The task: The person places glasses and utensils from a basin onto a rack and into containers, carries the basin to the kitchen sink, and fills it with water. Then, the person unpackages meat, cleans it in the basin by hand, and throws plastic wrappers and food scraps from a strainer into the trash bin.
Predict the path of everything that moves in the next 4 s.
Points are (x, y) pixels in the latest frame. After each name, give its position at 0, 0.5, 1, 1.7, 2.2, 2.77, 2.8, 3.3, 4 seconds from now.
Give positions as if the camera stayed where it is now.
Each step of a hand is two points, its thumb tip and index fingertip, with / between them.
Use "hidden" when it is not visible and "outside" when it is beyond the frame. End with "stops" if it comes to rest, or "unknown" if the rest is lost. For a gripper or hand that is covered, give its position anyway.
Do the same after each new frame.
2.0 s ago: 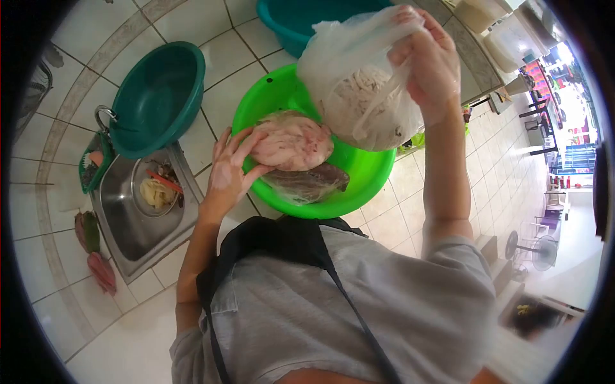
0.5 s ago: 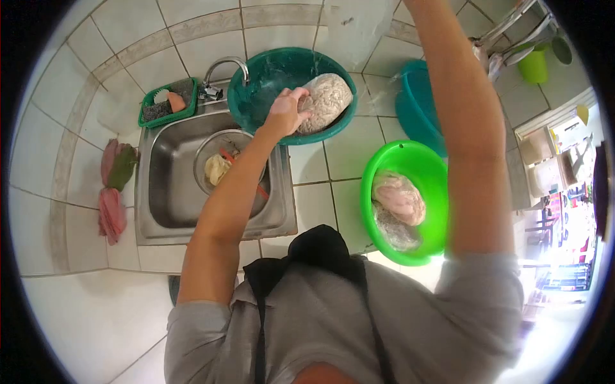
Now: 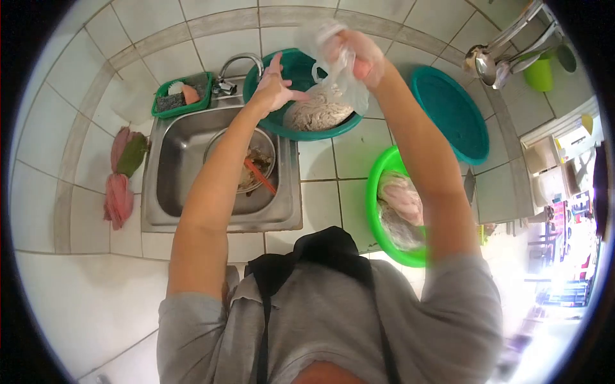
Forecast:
white plastic carrier bag: (338, 67) (230, 94) (200, 120) (239, 160) (248, 162) stops
pile of pale raw intestines: (319, 110) (319, 110) (319, 110) (319, 110) (319, 110) (316, 108) (317, 108) (319, 95) (324, 104)
small clear plastic bag: (319, 109) (319, 109) (319, 109) (319, 109) (319, 109) (316, 104) (317, 104) (321, 88) (326, 100)
left hand: (306, 94)/(283, 59) (184, 89)/(187, 86) (200, 135)/(195, 121) (222, 189)/(222, 170) (203, 148)/(197, 127) (301, 86)/(301, 79) (303, 85)/(301, 79) (318, 71)/(316, 72) (296, 101)/(288, 99)
right hand: (337, 28)/(330, 31) (249, 28)/(236, 33) (211, 143)/(207, 136) (361, 155)/(361, 152) (248, 169)/(240, 162) (322, 86)/(324, 79) (322, 83)/(324, 78) (332, 56)/(329, 60) (345, 83)/(349, 83)

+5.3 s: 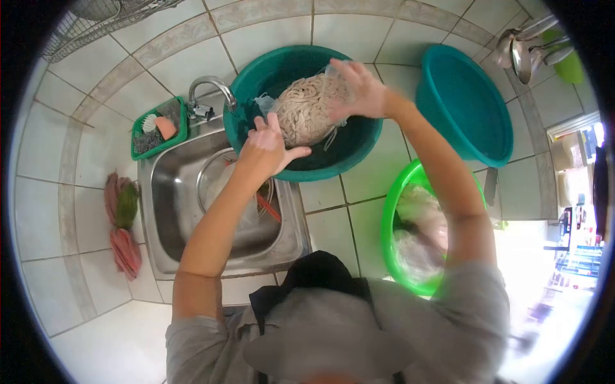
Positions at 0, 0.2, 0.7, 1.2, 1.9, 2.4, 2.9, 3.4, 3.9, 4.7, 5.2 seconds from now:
pile of pale raw intestines: (309, 108) (311, 107) (315, 120) (309, 122) (305, 136) (305, 136) (305, 136) (305, 136) (298, 131) (297, 129) (288, 129)
small clear plastic bag: (307, 104) (310, 104) (313, 102) (312, 118) (291, 97) (203, 170) (229, 201) (228, 185) hidden hidden hidden
left hand: (302, 149)/(272, 120) (309, 139)/(284, 110) (272, 108)/(267, 105) (295, 140)/(286, 136) (296, 110)/(276, 86) (197, 193)/(185, 184) (240, 221)/(233, 200) (225, 202)/(225, 195) (214, 161)/(211, 153) (220, 134)/(228, 134) (232, 135)/(232, 130)
right hand: (331, 104)/(334, 61) (341, 116)/(331, 79) (338, 69)/(334, 65) (336, 121)/(329, 116) (289, 68)/(288, 59) (213, 174)/(220, 162) (228, 187)/(233, 209) (236, 200)/(240, 208) (285, 146)/(294, 107) (298, 134)/(280, 111) (278, 130)/(256, 108)

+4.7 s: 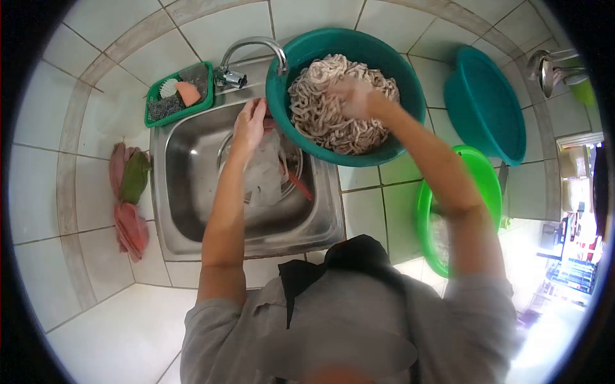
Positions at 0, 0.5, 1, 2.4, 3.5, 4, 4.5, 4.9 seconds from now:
pile of pale raw intestines: (341, 106) (340, 103) (330, 99) (330, 99) (322, 104) (328, 106) (340, 102) (319, 97)
dark teal round basin: (345, 97) (344, 97) (328, 92) (326, 94) (325, 96) (331, 92) (332, 95) (325, 89)
left hand: (264, 99)/(269, 101) (282, 101)/(279, 97) (263, 86)/(261, 84) (260, 100)/(243, 84) (258, 99)/(242, 83) (261, 96)/(248, 78) (264, 101)/(242, 95) (263, 110)/(244, 94)
right hand: (344, 110)/(326, 85) (330, 102)/(309, 77) (383, 88)/(381, 82) (331, 63)/(331, 48) (323, 132)/(309, 98) (324, 95)/(307, 76) (345, 90)/(349, 69) (339, 94)/(343, 64)

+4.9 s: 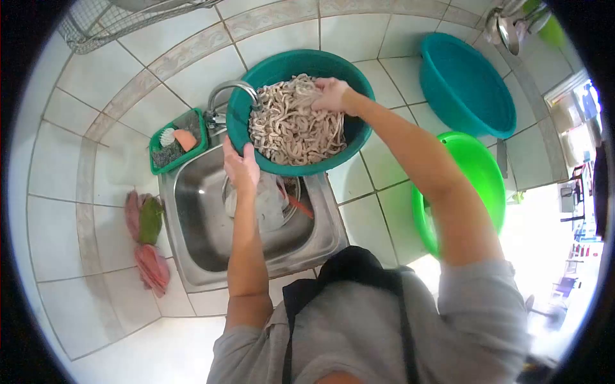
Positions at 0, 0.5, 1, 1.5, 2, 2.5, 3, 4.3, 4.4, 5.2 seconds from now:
white plastic carrier bag: (269, 204) (269, 204) (269, 204) (269, 204) (269, 204) (269, 204) (269, 204) (227, 186) (220, 186) (236, 201)
orange plastic straws: (299, 205) (299, 205) (299, 205) (299, 205) (299, 205) (299, 205) (299, 205) (279, 188) (276, 189) (225, 185)
left hand: (248, 144)/(230, 133) (245, 147)/(228, 138) (243, 146)/(227, 136) (244, 144)/(232, 136) (241, 143)/(226, 134) (245, 143)/(230, 133) (239, 155)/(227, 148) (219, 209)/(208, 191) (215, 207)/(202, 187) (238, 214)/(227, 194)
right hand: (312, 114)/(312, 86) (297, 144)/(278, 114) (266, 140)/(263, 114) (283, 139)/(289, 130) (277, 125)/(267, 106) (283, 147)/(272, 110) (313, 110)/(308, 100) (279, 195)/(275, 184) (276, 195)/(274, 184) (244, 213)/(247, 202)

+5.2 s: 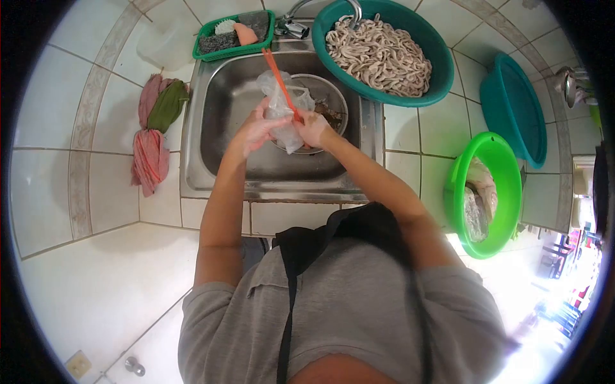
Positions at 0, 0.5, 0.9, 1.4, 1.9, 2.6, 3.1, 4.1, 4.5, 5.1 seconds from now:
white plastic carrier bag: (286, 108) (289, 101) (293, 103) (303, 107) (294, 122) (299, 106) (292, 179) (300, 251) (278, 244) (237, 243)
orange plastic straws: (283, 86) (278, 94) (280, 103) (315, 114) (309, 129) (309, 110) (306, 175) (303, 252) (283, 244) (239, 244)
round black trash bin lid: (253, 252) (253, 252) (253, 252) (253, 252) (253, 252) (253, 252) (253, 252) (216, 269) (194, 289) (200, 275)
left hand: (289, 118)/(276, 98) (286, 106)/(283, 97) (280, 107)/(283, 99) (286, 120)/(290, 108) (283, 102)/(292, 95) (198, 265)/(196, 266) (270, 266)/(273, 267) (264, 264)/(270, 261) (220, 287)/(225, 285) (214, 291)/(216, 286)
right hand: (289, 123)/(293, 114) (292, 132)/(287, 114) (317, 101)/(314, 99) (306, 104)/(306, 101) (302, 124)/(304, 102) (306, 102)/(305, 92) (309, 188)/(294, 172) (299, 252)/(294, 243) (278, 242)/(274, 235) (236, 241)/(229, 238)

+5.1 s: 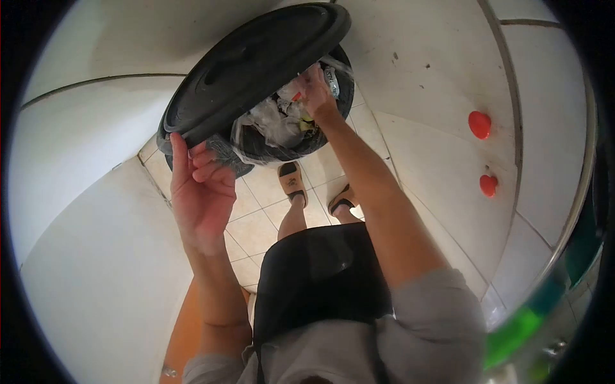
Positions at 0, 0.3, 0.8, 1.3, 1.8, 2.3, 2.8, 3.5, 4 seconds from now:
white plastic carrier bag: (293, 89) (289, 88) (291, 106) hidden hidden hidden hidden hidden hidden
round black trash bin lid: (252, 72) (244, 67) (242, 70) (277, 74) (554, 307) (554, 307) hidden hidden hidden
left hand: (170, 143)/(193, 145) (162, 134)/(180, 137) (166, 141)/(189, 145) (258, 172)/(268, 182) (489, 345)/(481, 316) unknown
right hand: (296, 86)/(296, 70) (306, 88)/(299, 72) (299, 77)/(297, 59) (357, 227)/(369, 208) unknown

